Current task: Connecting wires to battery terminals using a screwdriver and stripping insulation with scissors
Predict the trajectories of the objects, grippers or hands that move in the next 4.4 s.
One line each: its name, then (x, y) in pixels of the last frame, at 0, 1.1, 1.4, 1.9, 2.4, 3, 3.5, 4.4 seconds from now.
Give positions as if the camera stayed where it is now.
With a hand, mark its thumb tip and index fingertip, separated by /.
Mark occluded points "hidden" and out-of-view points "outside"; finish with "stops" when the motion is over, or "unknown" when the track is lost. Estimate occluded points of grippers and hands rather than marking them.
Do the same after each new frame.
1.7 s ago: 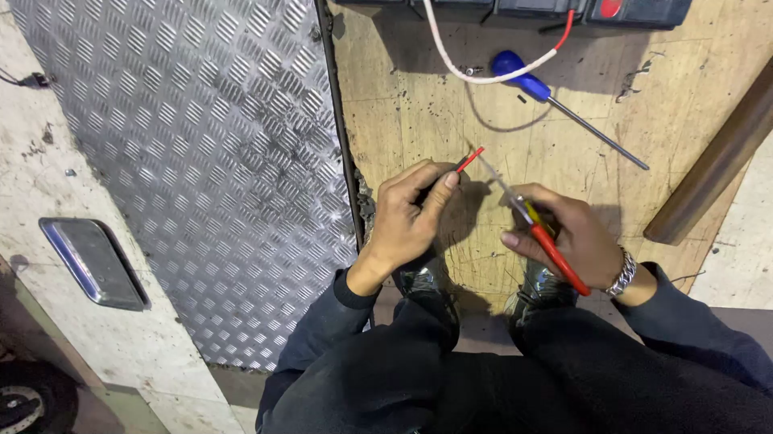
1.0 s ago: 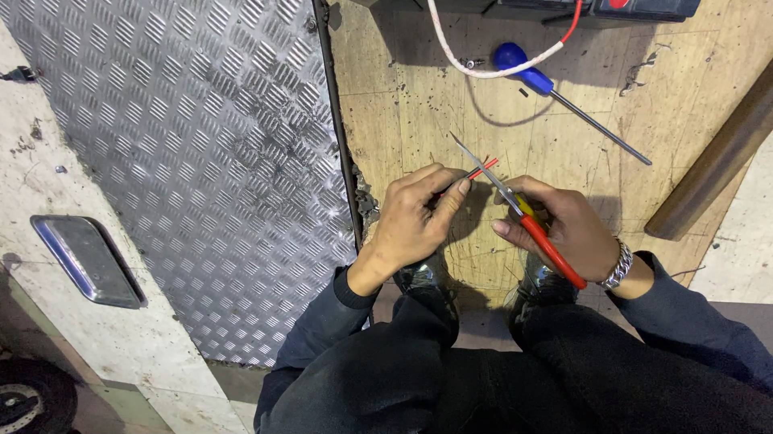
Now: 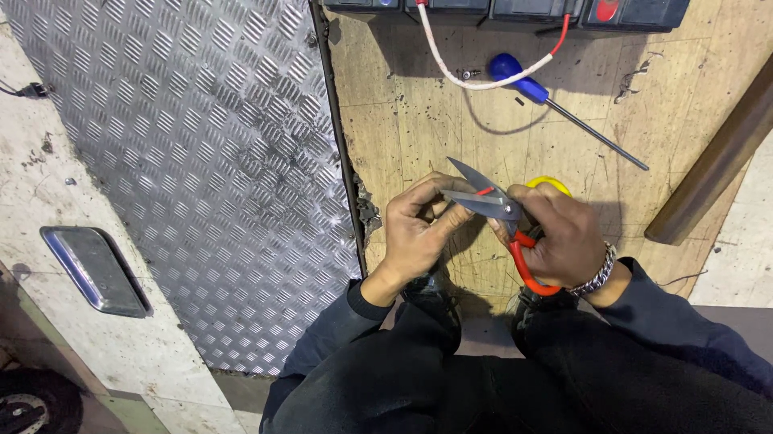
scissors with red and yellow handles: (512, 213) (512, 212) (512, 213) (505, 222) (501, 221) (520, 155) stops
red and black wire lead with connector: (465, 203) (463, 210) (463, 212) (458, 234) (455, 237) (463, 202) (529, 206) (549, 218)
left hand: (475, 206)/(468, 191) (473, 211)/(473, 203) (472, 208)/(473, 203) (467, 199)/(475, 202) (458, 199)/(464, 200) (463, 183)/(479, 171) (491, 206)/(493, 176) (478, 200)/(471, 193)
right hand: (500, 221)/(510, 198) (502, 225)/(508, 193) (501, 225)/(509, 192) (492, 242)/(489, 226) (497, 212)/(485, 244) (463, 243)/(470, 191) (486, 217)/(480, 210) (492, 210)/(484, 209)

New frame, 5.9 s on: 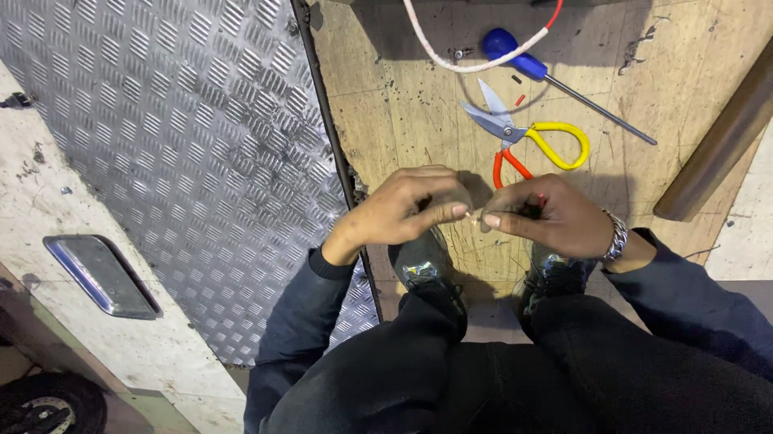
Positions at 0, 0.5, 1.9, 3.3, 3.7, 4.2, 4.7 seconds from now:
red and black wire lead with connector: (541, 200) (549, 204) (598, 182) (541, 209) stops
small metal terminal bolt: (463, 53) (463, 53) (465, 65) (504, 200) (508, 204) hidden hidden
left hand: (462, 214)/(473, 203) (475, 211)/(467, 184) (454, 84)/(452, 69) (489, 209)/(490, 194) (492, 214)/(491, 201) (492, 215)/(496, 201) (487, 207)/(497, 192)
right hand: (492, 222)/(488, 229) (496, 202)/(495, 215) (545, 180)/(543, 175) (515, 207)/(509, 218) (513, 207)/(503, 206) (506, 205)/(505, 204) (512, 200)/(502, 171)

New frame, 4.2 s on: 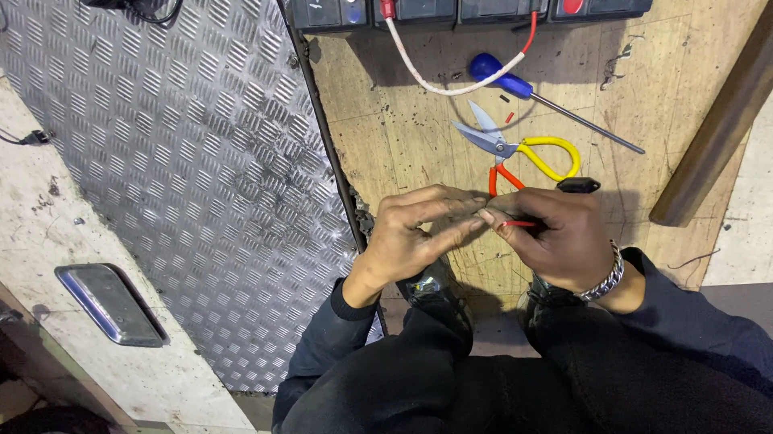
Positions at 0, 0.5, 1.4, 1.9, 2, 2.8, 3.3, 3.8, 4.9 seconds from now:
left hand: (477, 226)/(480, 212) (474, 218)/(482, 203) (468, 223)/(480, 216) (469, 222)/(480, 211) (459, 222)/(471, 209) (462, 226)/(467, 212) (463, 220)/(459, 217) (467, 227)/(464, 217) (459, 232)/(465, 214)
right hand: (492, 216)/(491, 215) (498, 210)/(487, 183) (489, 220)/(481, 207) (484, 216)/(482, 205) (487, 217)/(482, 207) (482, 219)/(484, 216) (481, 216)/(484, 216) (482, 221)/(476, 208) (485, 230)/(482, 227)

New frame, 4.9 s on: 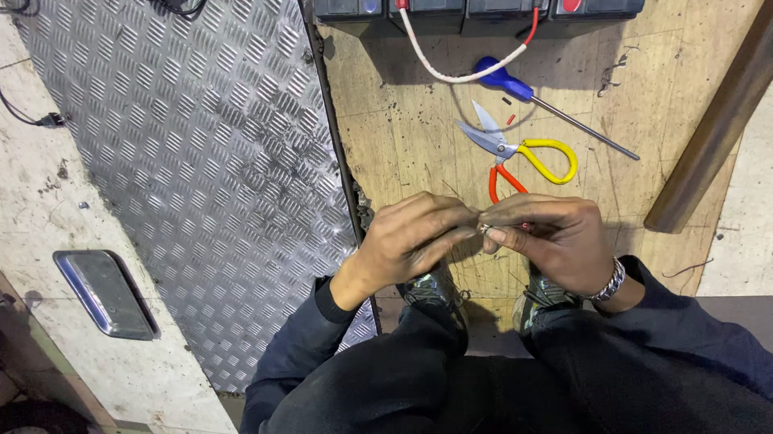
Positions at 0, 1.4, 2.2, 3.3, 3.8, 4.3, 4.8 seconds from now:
blue-handled screwdriver: (540, 102) (540, 102) (540, 102) (531, 111) (343, 117) outside outside
red and black wire lead with connector: (524, 225) (519, 224) (518, 229) (623, 170) (562, 114) (393, 51) (386, 46)
small metal terminal bolt: (483, 228) (481, 228) (476, 231) (594, 164) (507, 129) (368, 8) (361, 4)
left hand: (467, 233)/(473, 215) (465, 235)/(473, 225) (467, 238)/(459, 234) (466, 93)/(481, 81) (296, 156)/(254, 110) outside outside
right hand: (492, 233)/(489, 230) (494, 237)/(483, 225) (495, 239)/(483, 235) (606, 179)/(595, 171) (538, 157)/(536, 132) (361, 43)/(364, 49) (355, 32)/(362, 40)

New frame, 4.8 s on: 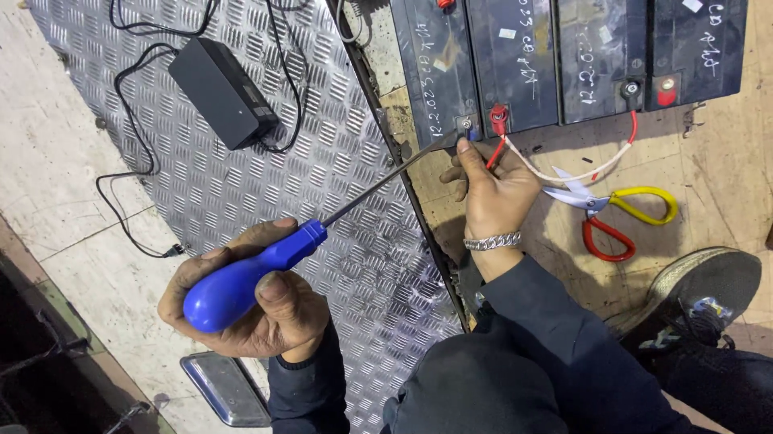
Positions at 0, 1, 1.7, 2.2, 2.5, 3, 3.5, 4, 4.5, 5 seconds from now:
blue-handled screwdriver: (326, 223) (357, 208) (452, 219) (465, 212) (550, 266) (527, 240) (515, 233) (493, 224) (544, 207) (517, 204)
small metal terminal bolt: (466, 123) (482, 131) (572, 168) (585, 167) (601, 174) (610, 172) (600, 170) (594, 164) (632, 177) (615, 182)
left hand: (267, 276)/(197, 271) (296, 250)/(219, 240) (399, 228)/(341, 213) (418, 215)/(376, 196) (487, 279)/(491, 278) (470, 259)/(460, 242) (457, 255)/(445, 235) (456, 228)/(404, 254) (472, 256)/(518, 224) (507, 215)/(446, 187)
right hand: (464, 147)/(470, 151) (465, 148)/(471, 154) (473, 153)/(475, 163) (473, 149)/(488, 170) (471, 150)/(479, 161) (471, 151)/(475, 163) (475, 151)/(478, 169) (472, 149)/(478, 170) (479, 150)/(478, 164) (479, 147)/(478, 159)

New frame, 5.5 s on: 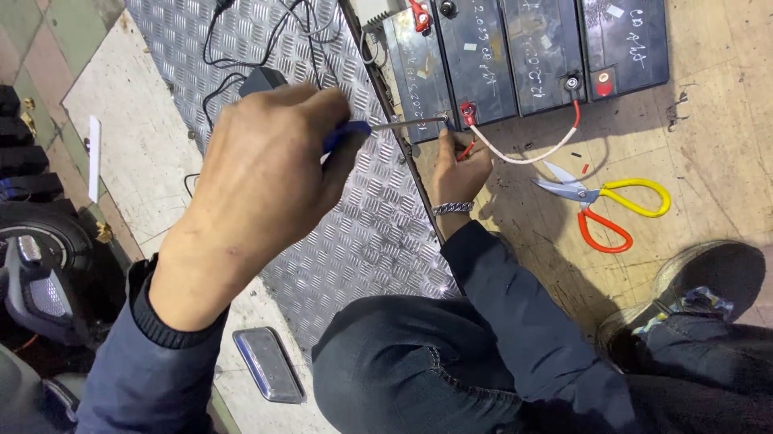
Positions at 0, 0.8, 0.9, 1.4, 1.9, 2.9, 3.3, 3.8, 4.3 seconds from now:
blue-handled screwdriver: (372, 128) (402, 115) (389, 122) (380, 140) (400, 129) (382, 133) (371, 137) (283, 191) (439, 210)
left hand: (349, 129)/(336, 137) (376, 118)/(398, 111) (371, 121)/(349, 74) (371, 140)/(335, 158) (369, 133)/(360, 127) (357, 144)/(338, 153) (358, 139)/(330, 149) (265, 209)/(250, 200) (442, 229)/(433, 221)
right hand: (446, 133)/(449, 141) (447, 131)/(454, 142) (448, 133)/(447, 145) (445, 138)/(439, 150) (443, 142)/(443, 152) (442, 135)/(442, 151) (438, 132)/(447, 153) (447, 157)/(452, 147) (456, 164)/(458, 138)

